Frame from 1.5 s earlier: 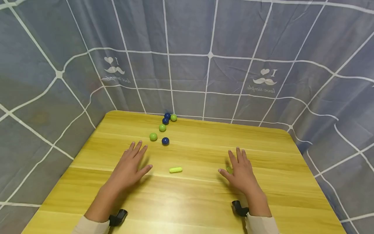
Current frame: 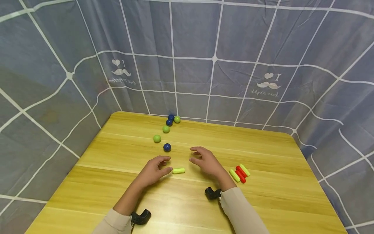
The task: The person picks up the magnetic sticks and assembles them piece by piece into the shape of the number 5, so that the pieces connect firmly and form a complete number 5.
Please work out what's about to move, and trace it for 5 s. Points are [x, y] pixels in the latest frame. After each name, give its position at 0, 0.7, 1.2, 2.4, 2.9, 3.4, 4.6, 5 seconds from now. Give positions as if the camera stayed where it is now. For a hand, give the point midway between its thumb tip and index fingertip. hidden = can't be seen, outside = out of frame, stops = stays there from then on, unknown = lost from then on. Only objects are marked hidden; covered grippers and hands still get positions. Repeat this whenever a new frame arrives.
blue magnetic ball: [167, 148] [167, 148] [167, 148] [171, 144] [181, 147] [189, 154] [194, 173] [193, 173]
left hand: [169, 164] [173, 172] [171, 173] [172, 173] [172, 173] [172, 172] [177, 173] [179, 174]
right hand: [188, 154] [178, 147] [171, 145] [170, 144] [180, 147] [188, 154] [192, 174] [193, 174]

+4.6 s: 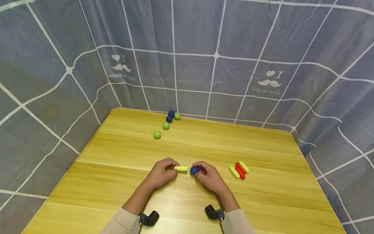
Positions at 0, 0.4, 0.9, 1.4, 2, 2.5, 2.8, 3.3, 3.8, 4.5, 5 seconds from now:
green magnetic ball: [157, 135] [157, 135] [157, 135] [157, 135] [157, 135] [157, 135] [157, 135] [157, 135] [158, 136] [159, 141] [161, 147]
left hand: [177, 170] [179, 171] [179, 170] [177, 168] [163, 155] [152, 142] [150, 137] [155, 134] [157, 136] [159, 141] [161, 147]

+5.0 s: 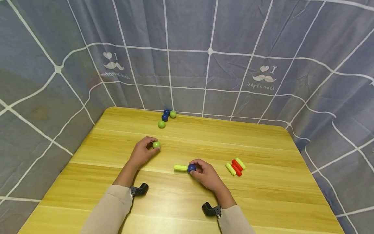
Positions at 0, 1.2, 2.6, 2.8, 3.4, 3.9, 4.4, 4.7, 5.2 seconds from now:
yellow-green magnetic stick: [181, 168] [180, 168] [181, 167] [181, 167] [182, 163] [186, 159] stops
blue magnetic ball: [192, 168] [192, 168] [192, 168] [192, 167] [193, 164] [196, 160] stops
green magnetic ball: [156, 145] [163, 159] [170, 165] [170, 165] [171, 162] [175, 159] [178, 157] stops
left hand: [157, 145] [163, 160] [171, 167] [171, 166] [172, 163] [176, 159] stops
right hand: [188, 169] [188, 169] [188, 168] [188, 168] [190, 164] [194, 160] [197, 158] stops

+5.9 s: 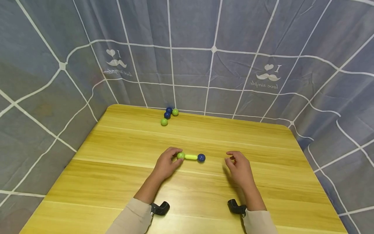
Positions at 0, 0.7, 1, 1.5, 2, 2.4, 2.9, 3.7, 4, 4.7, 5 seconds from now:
yellow-green magnetic stick: [232, 167] [230, 167] [229, 167] [228, 168] [226, 170] [225, 169] [219, 168] [193, 166] [187, 165] [182, 163] [182, 162]
right hand: [224, 157] [228, 166] [227, 167] [227, 169] [224, 171] [224, 170] [217, 167] [192, 164] [186, 164] [181, 161] [181, 162]

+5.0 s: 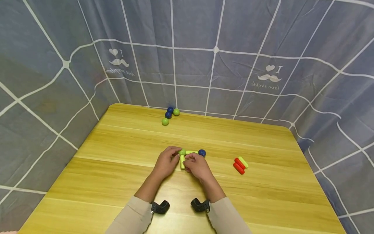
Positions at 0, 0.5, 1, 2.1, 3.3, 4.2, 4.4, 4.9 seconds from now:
left hand: [179, 153] [178, 152] [179, 153] [179, 153] [180, 153] [162, 136] [161, 129] [162, 121]
right hand: [182, 161] [182, 161] [200, 150] [198, 157] [195, 158] stops

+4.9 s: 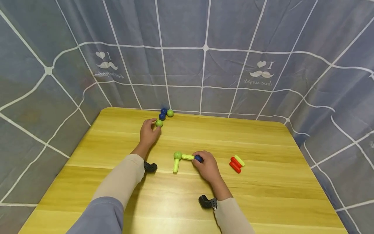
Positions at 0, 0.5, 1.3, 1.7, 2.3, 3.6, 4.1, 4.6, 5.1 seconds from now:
green magnetic ball: [159, 124] [159, 123] [158, 127] [159, 129] [161, 138] [164, 166] [166, 171] [169, 175] [170, 178]
left hand: [155, 123] [157, 123] [157, 126] [157, 128] [159, 138] [165, 167] [168, 172] [169, 178] [170, 180]

